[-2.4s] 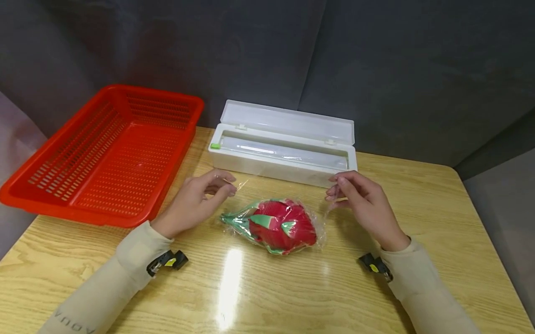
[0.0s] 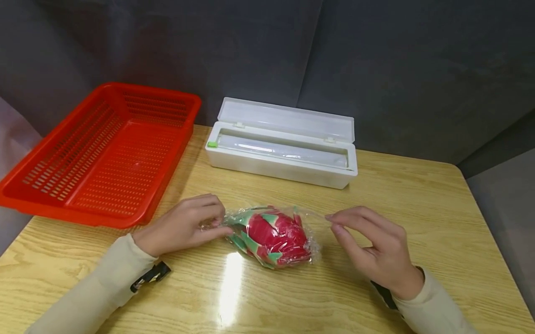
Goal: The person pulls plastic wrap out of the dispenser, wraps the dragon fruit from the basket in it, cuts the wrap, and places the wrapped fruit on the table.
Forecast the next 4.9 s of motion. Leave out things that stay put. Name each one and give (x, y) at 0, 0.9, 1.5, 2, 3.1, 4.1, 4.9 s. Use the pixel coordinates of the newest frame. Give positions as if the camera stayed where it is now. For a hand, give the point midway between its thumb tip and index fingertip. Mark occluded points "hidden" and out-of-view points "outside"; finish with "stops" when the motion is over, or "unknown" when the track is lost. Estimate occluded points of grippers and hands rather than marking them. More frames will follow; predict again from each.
pink and green dragon fruit: (273, 238) (268, 253) (267, 254) (266, 254) (268, 252) (275, 232) (277, 223)
clear plastic wrap sheet: (276, 234) (271, 253) (269, 255) (268, 255) (271, 253) (278, 232) (280, 222)
left hand: (232, 230) (222, 241) (225, 243) (229, 254) (255, 234) (259, 226) (261, 217)
right hand: (337, 225) (323, 271) (318, 280) (308, 285) (302, 261) (314, 235) (321, 224)

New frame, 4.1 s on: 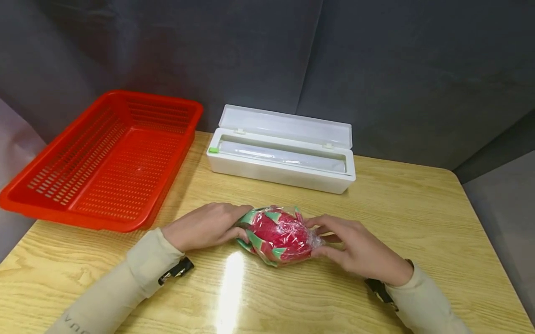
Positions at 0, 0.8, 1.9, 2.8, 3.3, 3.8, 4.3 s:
right hand: (314, 239) (321, 228) (320, 226) (321, 224) (319, 226) (321, 232) (322, 227)

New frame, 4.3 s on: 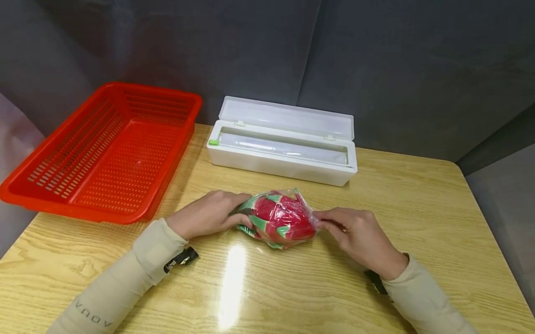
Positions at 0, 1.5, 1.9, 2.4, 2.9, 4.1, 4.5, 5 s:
pink and green dragon fruit: (278, 219) (278, 218) (277, 217) (278, 216) (279, 215) (284, 208) stops
clear plastic wrap sheet: (279, 219) (279, 218) (278, 217) (279, 216) (280, 215) (282, 208) stops
left hand: (261, 213) (260, 215) (260, 216) (259, 217) (260, 215) (256, 208) stops
right hand: (323, 220) (324, 221) (321, 224) (316, 225) (324, 214) (317, 212) stops

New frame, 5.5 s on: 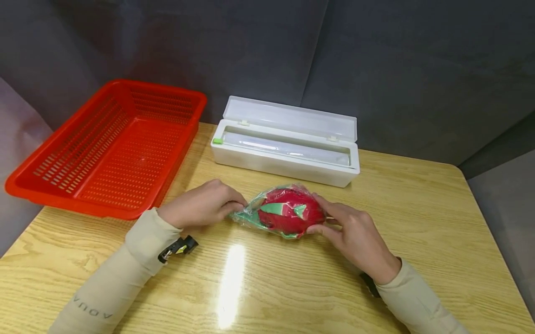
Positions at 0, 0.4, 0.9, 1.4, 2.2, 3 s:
left hand: (253, 210) (252, 212) (252, 209) (249, 210) (268, 196) (270, 204)

